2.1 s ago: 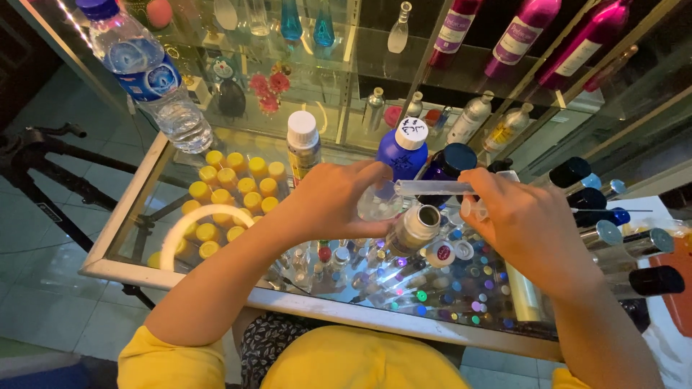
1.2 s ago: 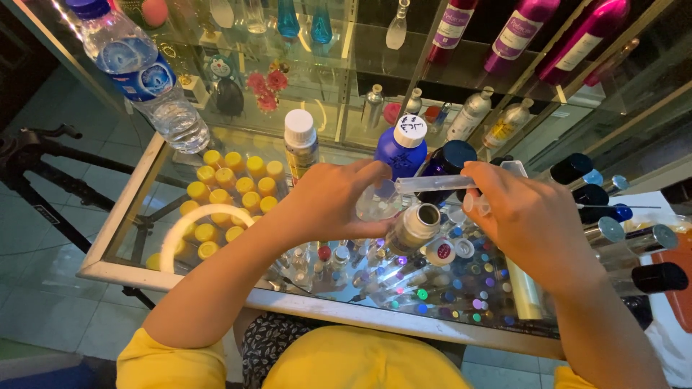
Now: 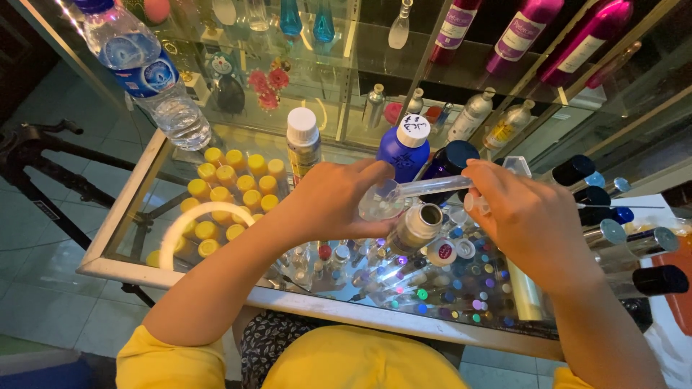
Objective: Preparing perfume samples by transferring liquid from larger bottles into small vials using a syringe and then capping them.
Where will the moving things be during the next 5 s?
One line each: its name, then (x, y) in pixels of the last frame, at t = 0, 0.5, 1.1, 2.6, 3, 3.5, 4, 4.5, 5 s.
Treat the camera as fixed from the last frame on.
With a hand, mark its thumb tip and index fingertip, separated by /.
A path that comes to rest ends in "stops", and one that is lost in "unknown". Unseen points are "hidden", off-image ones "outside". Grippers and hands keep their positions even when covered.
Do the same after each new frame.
clear conical measuring cup: (379, 203) (381, 205) (379, 205) (379, 204) (369, 200) (309, 158) (299, 161) (296, 172) (296, 172)
narrow plastic graduated cylinder: (451, 184) (452, 180) (449, 177) (447, 176) (446, 179) (449, 181) (443, 184) (397, 224) (284, 226)
plastic syringe with needle: (483, 203) (485, 202) (482, 202) (479, 208) (488, 211) (495, 210) (488, 213) (464, 252) (557, 383)
left hand: (394, 226)/(385, 183) (397, 224)/(384, 185) (395, 226)/(384, 183) (395, 226)/(386, 183) (385, 220)/(372, 176) (322, 171)/(296, 139) (323, 173)/(281, 137) (390, 249)/(405, 227) (294, 211)/(273, 209)
right hand: (476, 206)/(471, 172) (485, 186)/(475, 171) (487, 187)/(469, 167) (484, 177)/(463, 171) (474, 175)/(466, 167) (472, 178)/(468, 169) (467, 178)/(464, 172) (430, 230)/(430, 206) (543, 373)/(491, 329)

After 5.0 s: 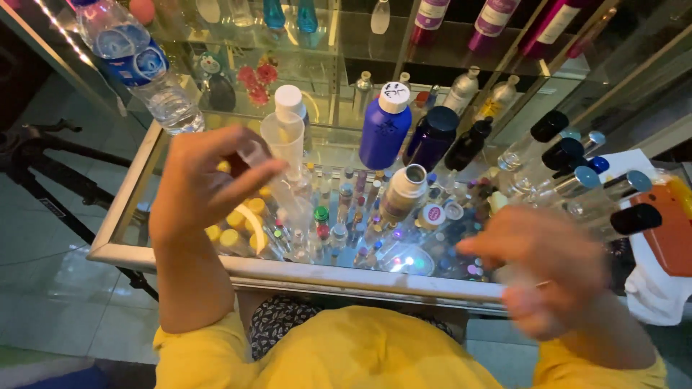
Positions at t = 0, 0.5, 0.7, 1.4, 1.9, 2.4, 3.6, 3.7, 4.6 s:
narrow plastic graduated cylinder: (272, 182) (212, 183) (214, 183) (207, 180) stops
plastic syringe with needle: (517, 281) (429, 287) (433, 282) (451, 263) (467, 246) stops
white screw cap with red sticker: (432, 215) (432, 215) (432, 215) (432, 215) (432, 215) (432, 215) (432, 215) (434, 210) (452, 150)
small translucent bottle plug: (454, 211) (454, 211) (454, 211) (453, 211) (410, 173) hidden hidden hidden (412, 170)
left hand: (282, 169)/(263, 171) (218, 156)/(196, 179) (228, 158)/(199, 173) (319, 222)/(310, 209) (428, 207)/(413, 158) (427, 205)/(421, 178) (424, 207)/(417, 183) (425, 207)/(418, 183) (419, 209)/(414, 175)
right hand: (509, 281)/(466, 256) (427, 295)/(438, 293) (438, 278)/(437, 265) (454, 224)/(449, 208) (410, 176)/(397, 160) (407, 183)/(396, 159) (405, 197)/(399, 170) (404, 197)/(395, 166) (455, 173)/(444, 134)

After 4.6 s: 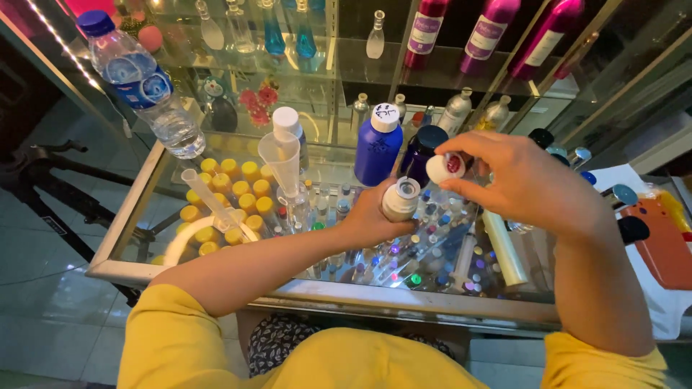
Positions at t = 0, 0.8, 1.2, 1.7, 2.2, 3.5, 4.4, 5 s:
white screw cap with red sticker: (446, 168) (409, 186) (407, 189) (406, 188) (405, 188) (408, 193) (403, 193) (410, 192)
left hand: (416, 225)/(410, 192) (417, 223)/(414, 185) (416, 225)/(414, 189) (413, 225)/(412, 199) (414, 225)/(412, 195) (416, 230)/(414, 197) (415, 226)/(404, 196) (413, 222)/(379, 181)
right hand: (449, 189)/(437, 152) (422, 203)/(393, 181) (419, 207)/(391, 186) (393, 203)/(407, 184) (419, 198)/(393, 181) (397, 209)/(409, 184) (402, 214)/(399, 183) (397, 211)/(405, 180)

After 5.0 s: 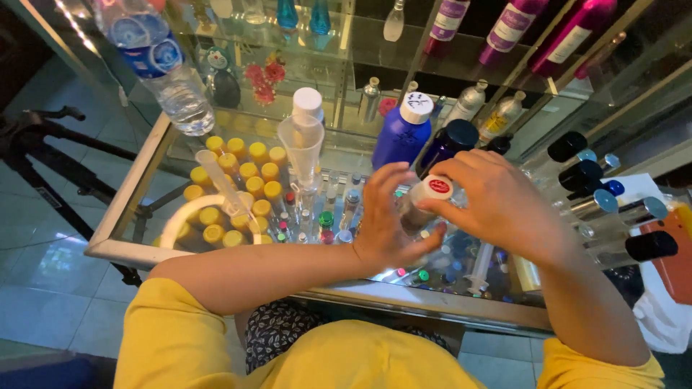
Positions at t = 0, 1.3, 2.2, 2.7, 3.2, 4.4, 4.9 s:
clear conical measuring cup: (303, 151) (303, 151) (353, 181) (421, 192) stops
small aluminium bottle: (422, 206) (349, 137) (353, 131) stops
white screw cap with red sticker: (437, 188) (355, 105) stops
pale green electric hand mixer: (526, 271) (526, 271) (526, 271) (526, 271) (526, 271) (581, 258) (622, 207)
left hand: (441, 221)/(411, 176) (449, 309)/(469, 293) (441, 303)/(466, 295) outside outside (386, 301)/(405, 297) outside
right hand: (425, 208)/(433, 176) (346, 121)/(342, 81) (363, 181)/(370, 180) (439, 200)/(437, 202) (449, 209)/(452, 181) (572, 274)/(598, 269) unknown

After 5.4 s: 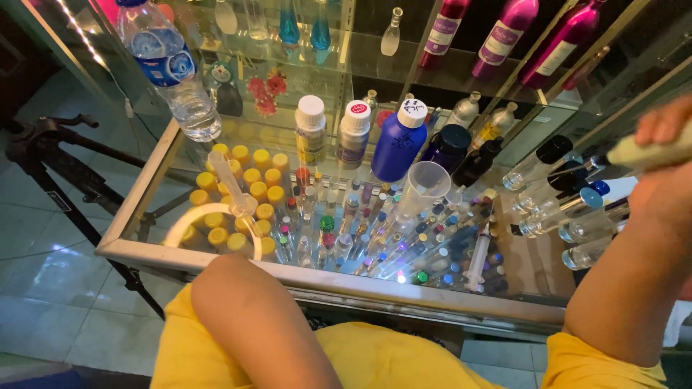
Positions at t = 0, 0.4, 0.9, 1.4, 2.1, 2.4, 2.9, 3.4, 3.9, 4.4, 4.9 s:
pale green electric hand mixer: (652, 148) (685, 80) (664, 80) (550, 101) (505, 113) (501, 118) (490, 125) (489, 128) (499, 121) (497, 122) (486, 128)
right hand: outside/(673, 131) outside/(665, 48) (687, 92)/(659, 66) (553, 109)/(541, 91) (515, 118)/(502, 104) (510, 122)/(497, 106) (495, 128)/(484, 113) (499, 129)/(482, 113) (515, 125)/(497, 106) (512, 126)/(495, 108) (498, 129)/(483, 114)

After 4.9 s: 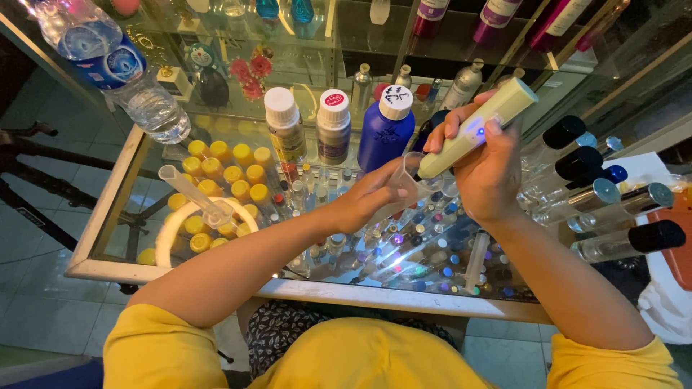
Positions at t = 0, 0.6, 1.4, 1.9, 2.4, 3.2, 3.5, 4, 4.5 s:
pale green electric hand mixer: (478, 129) (491, 122) (485, 124) (477, 128) (489, 122) (484, 124) (480, 128) (490, 124) (500, 124)
right hand: (495, 121)/(478, 101) (512, 119)/(490, 95) (505, 119)/(485, 97) (496, 122)/(477, 102) (511, 118)/(490, 95) (504, 118)/(485, 97) (497, 122)/(479, 99) (511, 119)/(490, 96) (522, 121)/(500, 96)

